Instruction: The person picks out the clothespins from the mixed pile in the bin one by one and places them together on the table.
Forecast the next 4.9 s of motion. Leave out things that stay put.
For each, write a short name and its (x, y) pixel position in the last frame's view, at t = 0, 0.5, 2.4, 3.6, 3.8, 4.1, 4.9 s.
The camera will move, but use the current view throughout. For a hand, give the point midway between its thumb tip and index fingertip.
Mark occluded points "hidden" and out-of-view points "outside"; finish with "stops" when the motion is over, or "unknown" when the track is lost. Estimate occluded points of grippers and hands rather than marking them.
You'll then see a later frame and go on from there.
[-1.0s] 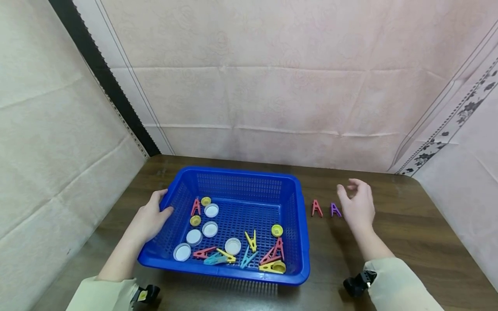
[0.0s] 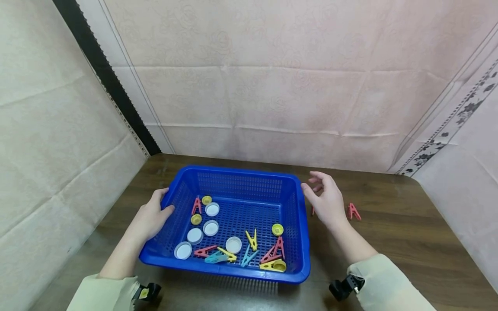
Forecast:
right hand: (305, 179) (290, 183) (249, 228) (249, 256) (250, 258) (252, 261) (256, 260)

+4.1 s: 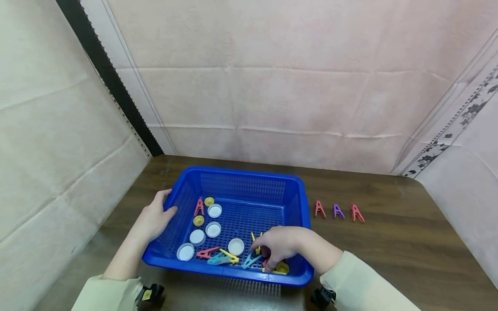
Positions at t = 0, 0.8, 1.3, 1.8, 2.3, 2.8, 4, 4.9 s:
red clothespin: (265, 260) (267, 259) (268, 259) (266, 260) (264, 258) (262, 255) (261, 231) (290, 205)
right hand: (255, 262) (259, 262) (260, 261) (259, 259) (259, 260) (260, 259) (256, 234) (282, 208)

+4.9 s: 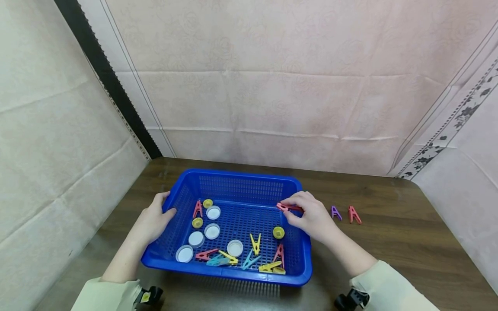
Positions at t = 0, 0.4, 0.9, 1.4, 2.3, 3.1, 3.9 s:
red clothespin: (288, 206) (299, 205) (322, 202) (336, 204) (366, 206) (376, 213) (370, 214)
right hand: (280, 210) (293, 207) (314, 203) (330, 204) (360, 205) (371, 212) (367, 214)

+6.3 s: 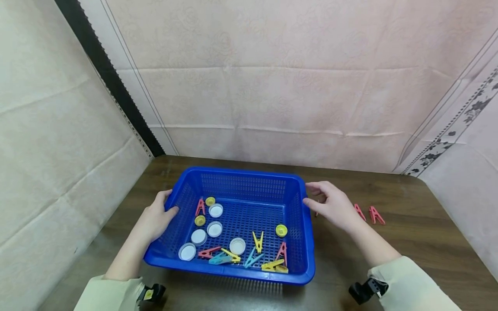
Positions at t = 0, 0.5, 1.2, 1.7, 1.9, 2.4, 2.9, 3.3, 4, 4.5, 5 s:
yellow clothespin: (258, 243) (258, 243) (258, 243) (258, 243) (258, 243) (258, 243) (258, 243) (258, 246) (260, 247) (260, 254) (256, 255)
right hand: (304, 193) (288, 208) (273, 225) (267, 236) (265, 237) (257, 240) (253, 248) (254, 251) (255, 251) (261, 254) (259, 257)

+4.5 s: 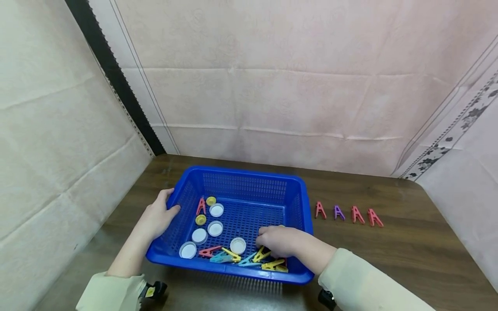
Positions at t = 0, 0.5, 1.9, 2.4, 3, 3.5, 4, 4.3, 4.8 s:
yellow clothespin: (261, 254) (256, 254) (254, 238) (262, 228) (276, 219) (286, 213) (296, 210) (304, 206) (316, 206)
right hand: (262, 254) (259, 256) (257, 239) (265, 229) (280, 221) (288, 219) (297, 217) (304, 215) (314, 214)

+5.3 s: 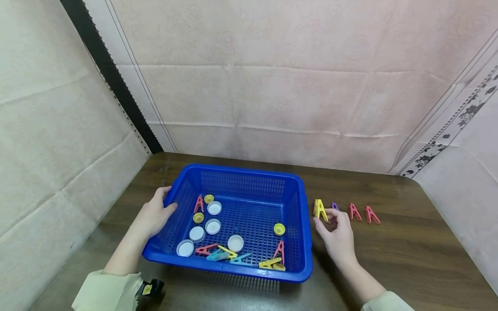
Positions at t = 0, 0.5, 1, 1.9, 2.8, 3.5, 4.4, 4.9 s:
yellow clothespin: (321, 209) (323, 217) (321, 224) (321, 228) (320, 230) (320, 230) hidden hidden
right hand: (318, 217) (320, 223) (318, 228) (317, 229) (323, 211) (313, 202) (289, 209) (274, 224)

